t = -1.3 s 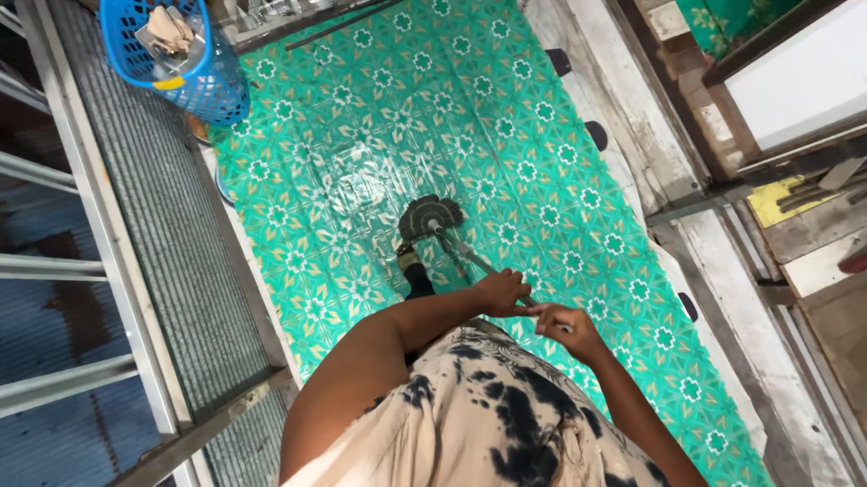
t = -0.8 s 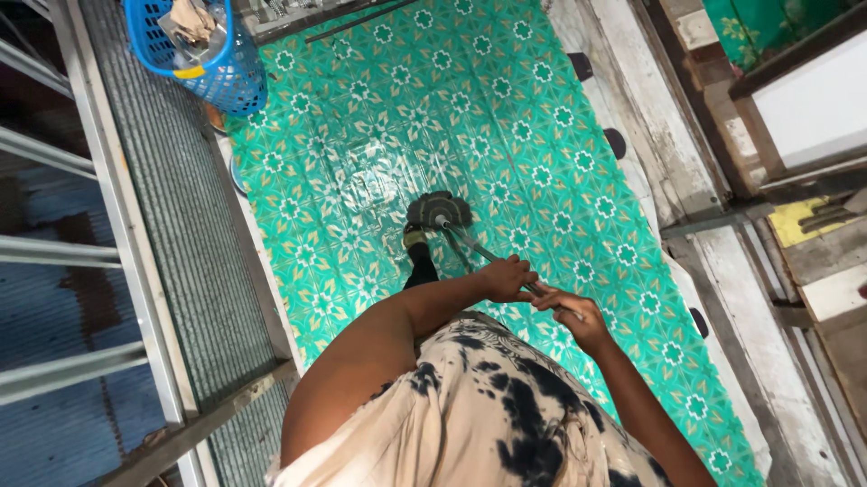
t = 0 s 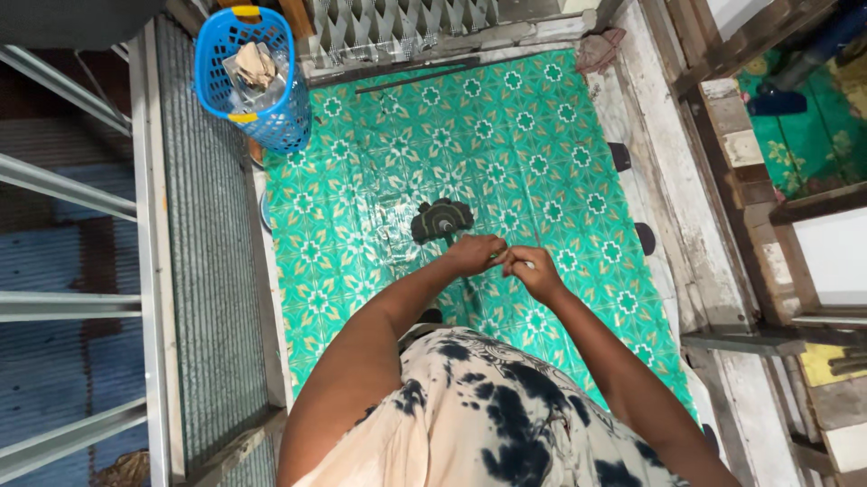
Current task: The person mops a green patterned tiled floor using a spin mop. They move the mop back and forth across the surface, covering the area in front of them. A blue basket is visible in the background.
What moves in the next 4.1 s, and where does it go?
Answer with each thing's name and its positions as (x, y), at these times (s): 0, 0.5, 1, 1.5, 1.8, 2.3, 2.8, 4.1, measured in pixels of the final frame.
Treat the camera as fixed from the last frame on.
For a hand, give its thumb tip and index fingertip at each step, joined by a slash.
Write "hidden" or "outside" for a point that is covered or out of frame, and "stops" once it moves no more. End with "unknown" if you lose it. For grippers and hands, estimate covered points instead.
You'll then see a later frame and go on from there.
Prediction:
spin mop with dark head and metal handle: (457, 234) (487, 307) (483, 284) (451, 163) (450, 161) (494, 297) (470, 252) (507, 298)
left hand: (501, 261)/(499, 250) (553, 388)/(554, 366) (537, 373)/(539, 344) (460, 267)/(456, 238) (446, 274)/(443, 246) (548, 370)/(561, 348) (517, 329)/(527, 302) (568, 379)/(578, 359)
right hand: (515, 267)/(509, 274) (580, 422)/(578, 427) (557, 407)/(552, 415) (487, 238)/(487, 240) (484, 229)/(482, 231) (594, 416)/(604, 426) (548, 346)/(553, 350) (611, 419)/(618, 427)

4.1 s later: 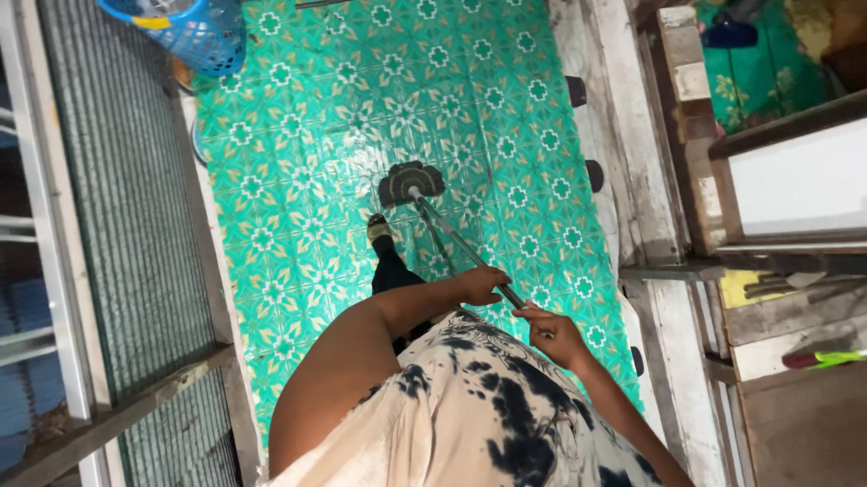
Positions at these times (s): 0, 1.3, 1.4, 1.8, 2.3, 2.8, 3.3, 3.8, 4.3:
spin mop with dark head and metal handle: (440, 222) (371, 78) (369, 72) (358, 8) (413, 108) (471, 220) (462, 131) (442, 31) (485, 141)
left hand: (499, 302)/(510, 283) (364, 136)/(362, 109) (363, 133)/(361, 107) (345, 146)/(340, 123) (427, 195)/(435, 179) (506, 312)/(518, 299) (479, 224)/(492, 192) (429, 133)/(428, 106) (486, 219)/(493, 208)
right hand: (531, 333)/(537, 341) (428, 154)/(430, 157) (424, 150)/(420, 151) (398, 78)/(389, 77) (475, 209)/(478, 214) (533, 348)/(529, 336) (506, 229)/(503, 219) (489, 101)/(487, 89) (546, 257)/(541, 232)

